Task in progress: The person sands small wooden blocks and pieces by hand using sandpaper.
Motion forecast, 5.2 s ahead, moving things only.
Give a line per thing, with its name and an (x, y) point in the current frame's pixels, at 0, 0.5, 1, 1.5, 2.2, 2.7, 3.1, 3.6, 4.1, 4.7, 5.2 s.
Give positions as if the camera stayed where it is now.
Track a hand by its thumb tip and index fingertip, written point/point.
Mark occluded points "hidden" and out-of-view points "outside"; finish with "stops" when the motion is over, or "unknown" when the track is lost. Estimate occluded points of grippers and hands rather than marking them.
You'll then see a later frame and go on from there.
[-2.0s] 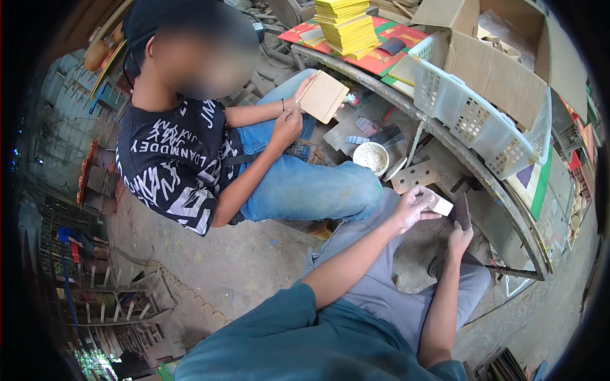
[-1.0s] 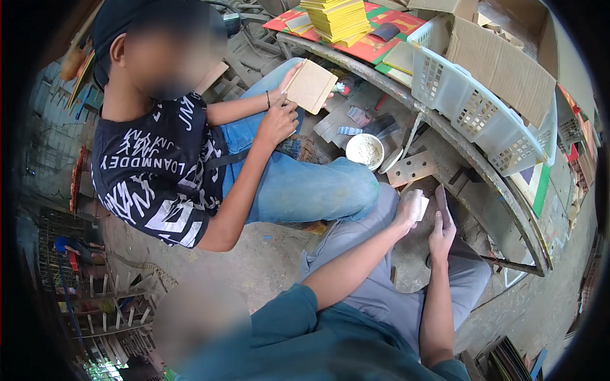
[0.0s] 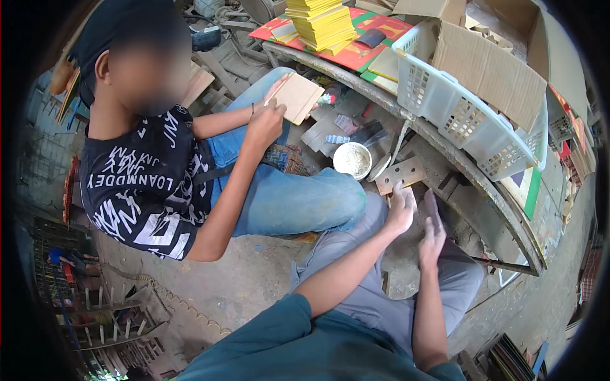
triangular wooden block: (412, 202) (409, 200) (408, 209) (407, 218) hidden hidden (399, 264) (473, 261) hidden (445, 144) (401, 170)
purple sandpaper with blue printed back: (432, 209) (435, 210) (404, 213) (417, 204) (423, 203) (399, 243) (445, 276) (561, 243) hidden (535, 110) (437, 142)
left hand: (410, 195)/(399, 182) (399, 186)/(391, 178) (391, 184)/(405, 203) (406, 196)/(415, 205) (410, 200)/(414, 205) (375, 235)/(384, 225) (397, 240)/(424, 253) (513, 175)/(538, 186) unknown
right hand: (422, 221)/(423, 205) (430, 218)/(433, 203) (414, 228)/(406, 213) (417, 222)/(417, 204) (424, 225)/(422, 206) (407, 273)/(404, 248) (434, 301)/(439, 278) (556, 253)/(562, 215) unknown

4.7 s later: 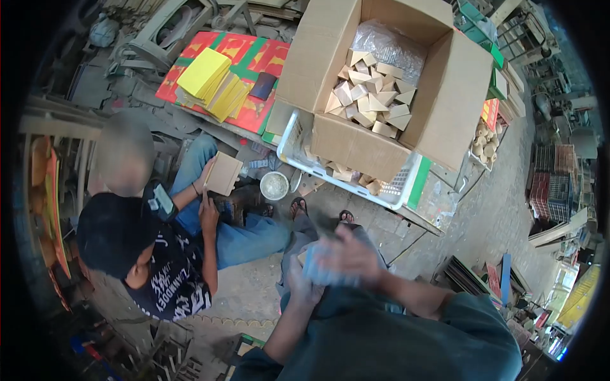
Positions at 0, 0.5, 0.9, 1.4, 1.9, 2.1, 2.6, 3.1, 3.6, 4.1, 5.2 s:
triangular wooden block: (303, 258) (294, 250) (288, 245) (308, 271) (300, 285) (300, 268) (298, 276) (292, 275) (301, 280) (303, 278) (312, 272)
purple sandpaper with blue printed back: (329, 267) (309, 229) (325, 249) (308, 299) (328, 262) (313, 291) (319, 261) (421, 219) (420, 210) (421, 219) (415, 217)
left hand: (298, 256)/(316, 249) (294, 223)/(299, 213) (279, 247)/(285, 237) (294, 274)/(305, 265) (291, 273)/(307, 272) (290, 267)/(305, 263) (290, 265)/(304, 261) (285, 270)/(293, 257) (294, 272)/(307, 265) (298, 272)/(308, 264) (305, 264)/(316, 255)
right hand: (331, 272)/(320, 263) (318, 245)/(303, 230) (334, 254)/(320, 249) (319, 294)/(309, 291) (337, 262)/(324, 261) (321, 289)/(311, 288) (329, 265)/(318, 261) (423, 219)/(425, 216) (423, 211)/(429, 212) (424, 215)/(426, 216) (380, 251)/(388, 242)

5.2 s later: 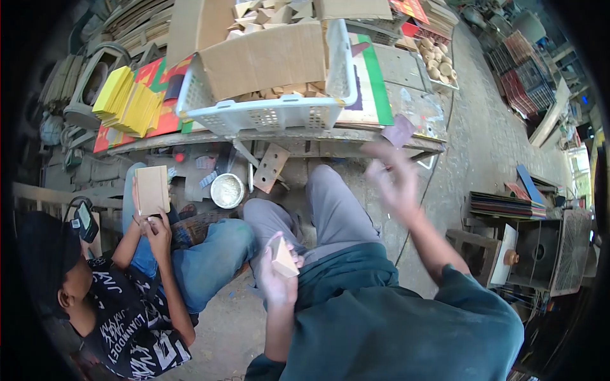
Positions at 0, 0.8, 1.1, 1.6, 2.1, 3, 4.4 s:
triangular wooden block: (284, 258) (269, 242) (311, 237) (300, 187) hidden hidden hidden
clear plastic water bottle: (179, 153) (179, 153) (179, 153) (179, 153) (179, 153) hidden (339, 303)
red bottle cap: (178, 157) (178, 157) (178, 157) (178, 157) (178, 157) hidden (288, 337)
left hand: (266, 248)/(281, 231) (254, 232)/(269, 221) (293, 231)/(312, 229) (280, 260)/(287, 257) (226, 251)/(233, 245) (176, 153)/(178, 159) (301, 332)/(274, 329)
right hand: (368, 174)/(370, 153) (349, 184)/(349, 174) (314, 241)/(300, 217) (323, 187)/(307, 154) outside (324, 205)/(321, 195) (348, 323)/(322, 319)

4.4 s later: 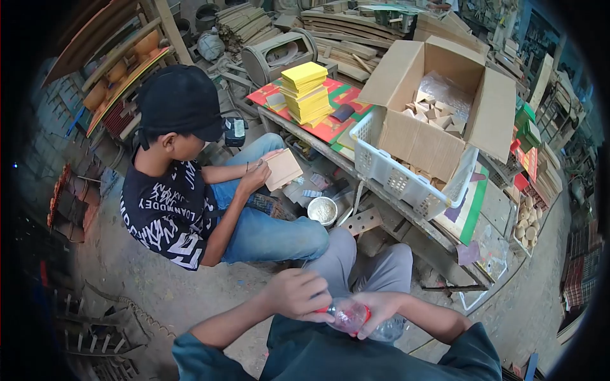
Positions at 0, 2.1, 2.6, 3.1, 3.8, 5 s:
clear plastic water bottle: (364, 319) hidden hidden hidden (338, 275) (339, 282)
red bottle cap: (322, 308) hidden hidden hidden (310, 264) (312, 272)

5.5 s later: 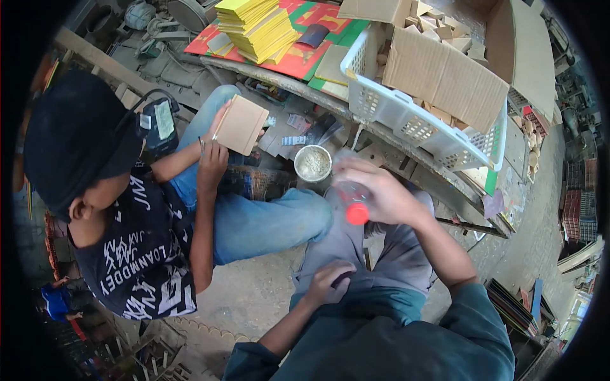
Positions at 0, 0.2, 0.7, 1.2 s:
clear plastic water bottle: (352, 186) (309, 140) (285, 107) (287, 105)
red bottle cap: (357, 213) (306, 168) (277, 110) (279, 105)
left hand: (346, 275)/(349, 266) (347, 261)/(350, 258) (338, 250)/(342, 252) (338, 251)/(341, 252)
right hand: (352, 211)/(339, 182) (311, 155)/(300, 139) (282, 96)/(284, 95) (285, 110)/(278, 95)

